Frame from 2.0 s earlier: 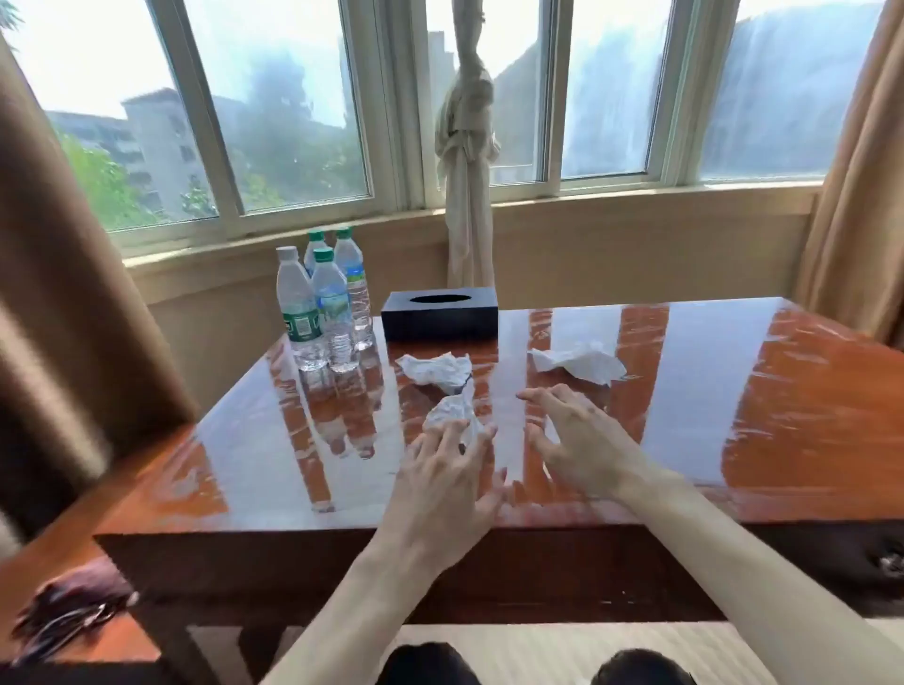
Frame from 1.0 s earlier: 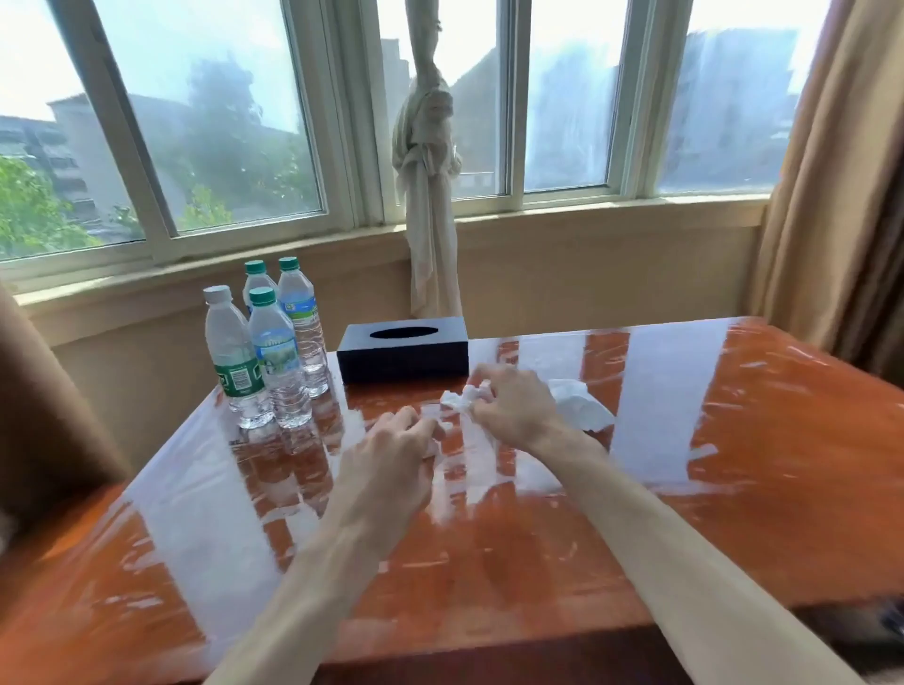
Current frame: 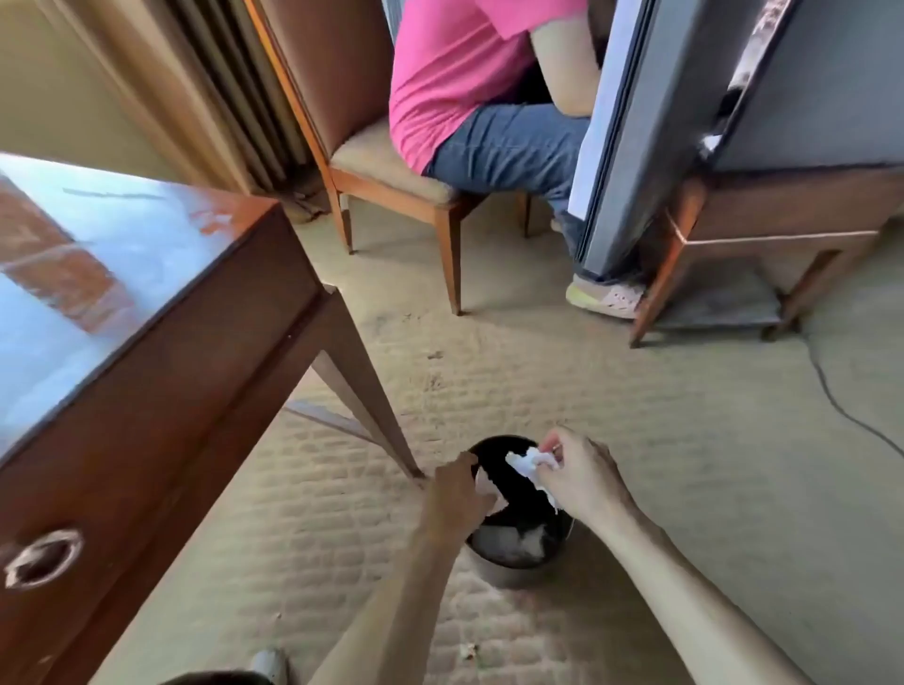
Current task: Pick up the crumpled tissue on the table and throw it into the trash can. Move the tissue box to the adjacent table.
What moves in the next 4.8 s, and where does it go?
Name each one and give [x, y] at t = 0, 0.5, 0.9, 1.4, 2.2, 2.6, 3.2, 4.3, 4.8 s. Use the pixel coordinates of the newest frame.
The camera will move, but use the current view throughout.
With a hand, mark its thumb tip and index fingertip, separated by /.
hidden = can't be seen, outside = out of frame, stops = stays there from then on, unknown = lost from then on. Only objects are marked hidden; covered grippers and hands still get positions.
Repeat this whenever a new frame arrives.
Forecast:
crumpled white tissue: outside outside outside outside [127, 404] [480, 480] hidden hidden hidden
left hand: [491, 496]/[478, 463] [376, 494]/[384, 456] unknown
right hand: [546, 467]/[543, 459] [428, 472]/[423, 452] outside outside [80, 379]/[119, 350] [487, 449]/[491, 454] [343, 445]/[353, 395] unknown

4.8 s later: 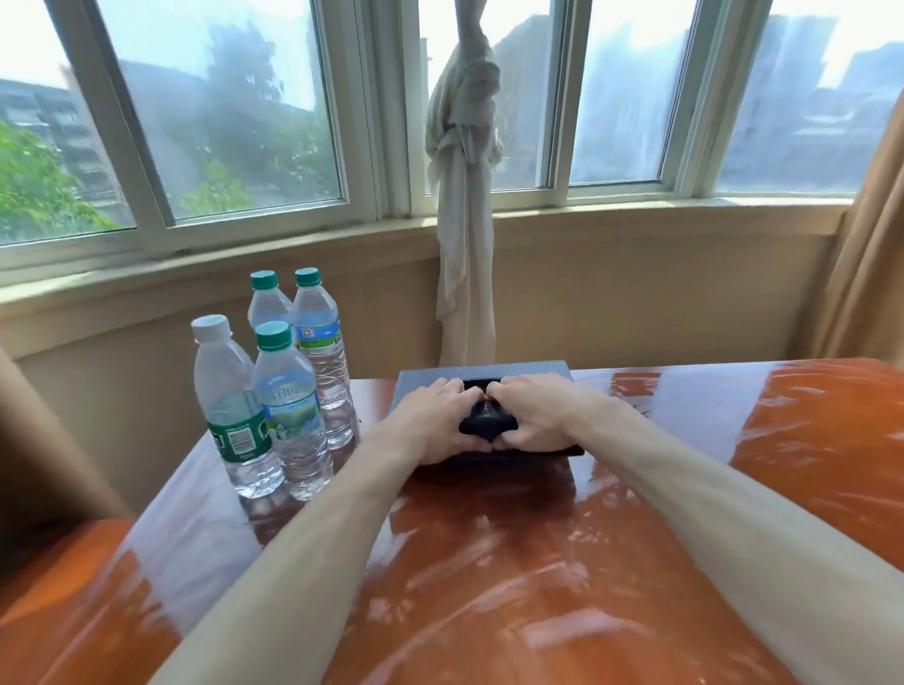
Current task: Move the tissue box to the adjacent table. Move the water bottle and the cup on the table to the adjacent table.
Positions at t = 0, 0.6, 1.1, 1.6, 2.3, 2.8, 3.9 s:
black tissue box: [484, 407] [246, 568] outside [31, 607] [52, 577] [65, 545] [81, 553]
white-capped water bottle: [234, 412] [234, 412] [234, 412] [234, 412] hidden hidden [174, 422]
green-capped water bottle: [291, 412] [291, 412] [291, 412] hidden hidden hidden [193, 436]
left hand: [491, 445]/[476, 406] [206, 662]/[217, 562] outside outside outside/[19, 569] [35, 594]/[42, 542] [265, 452]/[227, 409]
right hand: [494, 441]/[505, 409] [229, 659]/[261, 558] outside [2, 662]/[30, 616] [48, 618]/[96, 576] [80, 588]/[112, 543] [260, 466]/[310, 427]

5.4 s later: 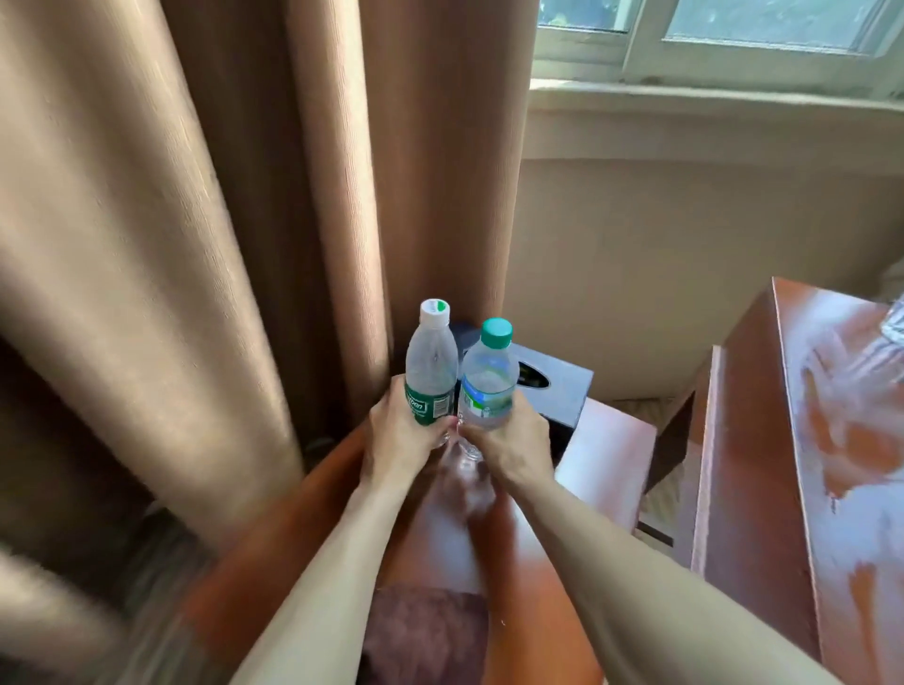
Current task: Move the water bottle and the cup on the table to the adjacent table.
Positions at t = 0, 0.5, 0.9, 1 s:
white-capped water bottle: [431, 374] [486, 375] hidden hidden
green-capped water bottle: [487, 388] [597, 413] hidden hidden
left hand: [459, 421]/[421, 393] [477, 436]/[428, 390] outside outside
right hand: [456, 424]/[485, 410] [518, 408]/[551, 388] outside outside

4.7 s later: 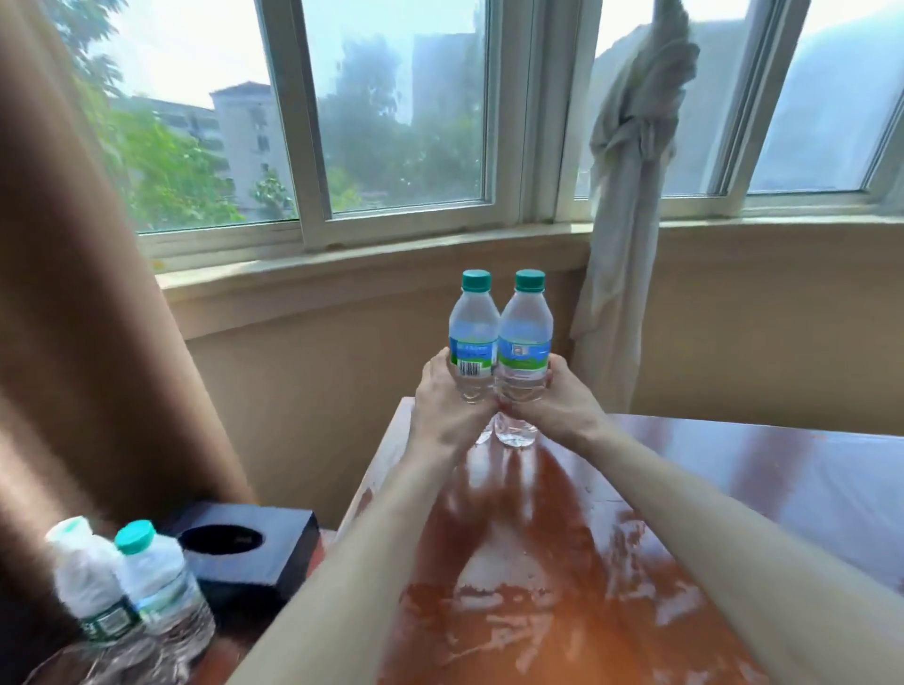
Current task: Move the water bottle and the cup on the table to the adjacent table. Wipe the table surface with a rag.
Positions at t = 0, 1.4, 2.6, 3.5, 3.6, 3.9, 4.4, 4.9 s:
green-capped water bottle: [473, 353] outside outside stops
green-capped water bottle: [523, 357] outside outside stops
left hand: [501, 394]/[470, 373] outside outside outside outside outside outside outside
right hand: [494, 409]/[517, 385] outside outside outside outside outside outside outside

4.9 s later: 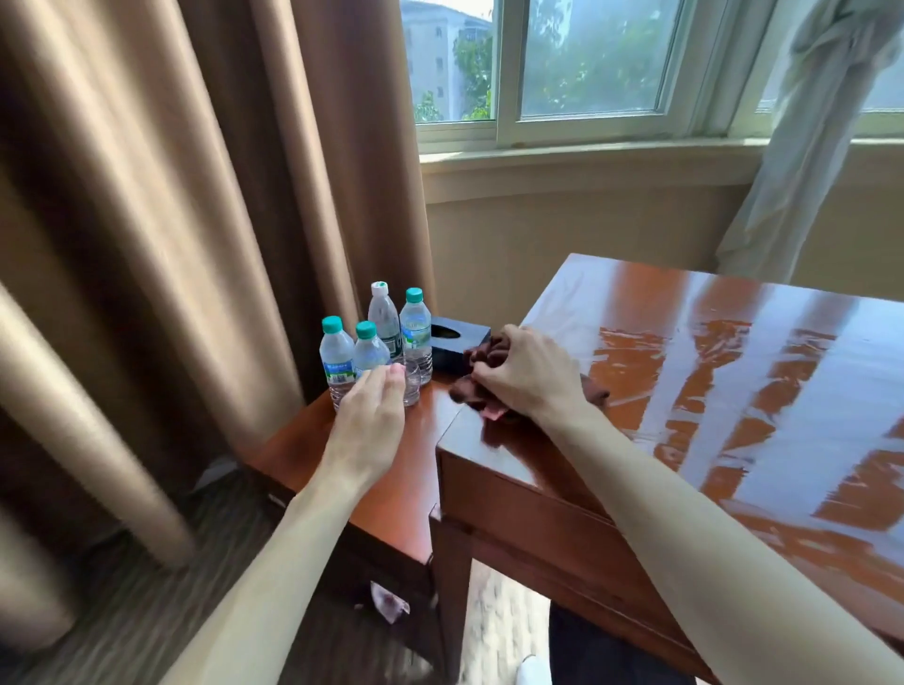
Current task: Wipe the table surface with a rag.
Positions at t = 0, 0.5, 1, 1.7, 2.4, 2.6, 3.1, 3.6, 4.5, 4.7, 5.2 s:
dark brown rag: [494, 379] [498, 379] [516, 342] [475, 434] [565, 278] [570, 270] [550, 340] [573, 269] [572, 271] [575, 263] [554, 328]
left hand: [393, 364]/[415, 371] [440, 367]/[453, 376] [454, 364]/[468, 377] [434, 358]/[448, 358] [529, 310]/[527, 324] [529, 303]/[526, 318] [514, 305]/[518, 318] [528, 306]/[525, 311] [546, 309]/[547, 297] [544, 305]/[535, 291] [521, 302]/[515, 296]
right hand: [472, 368]/[496, 361] [474, 361]/[507, 356] [506, 333]/[519, 334] [453, 420]/[469, 413] [557, 270]/[561, 270] [573, 258]/[575, 260] [532, 330]/[540, 328] [569, 258]/[573, 259] [567, 263]/[577, 266] [566, 253]/[580, 257] [535, 326]/[537, 318]

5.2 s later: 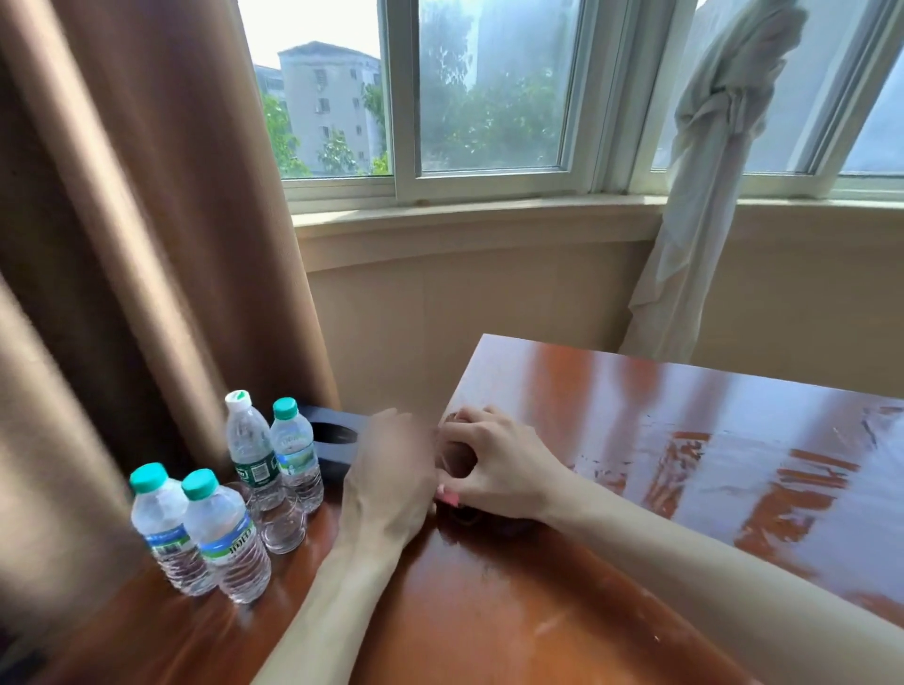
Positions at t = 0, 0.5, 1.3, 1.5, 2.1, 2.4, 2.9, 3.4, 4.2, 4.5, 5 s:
dark brown rag: [460, 473] [486, 353] outside outside [388, 645] [406, 595] [473, 459] [522, 355] [542, 388] [538, 355] [438, 631]
left hand: [415, 437]/[410, 421] [433, 435]/[428, 413] [352, 532]/[367, 515] [308, 671]/[344, 626] outside outside [443, 469]/[440, 463] [484, 426]/[466, 396] [482, 425]/[470, 405] [485, 430]/[471, 402] [427, 519]/[432, 486]
right hand: [434, 478]/[438, 459] [473, 346]/[488, 346] outside outside [361, 663]/[391, 621] [385, 600]/[410, 581] [463, 460]/[475, 449] [515, 345]/[527, 348] [537, 384]/[556, 387] [526, 341]/[538, 348] [400, 652]/[407, 582]

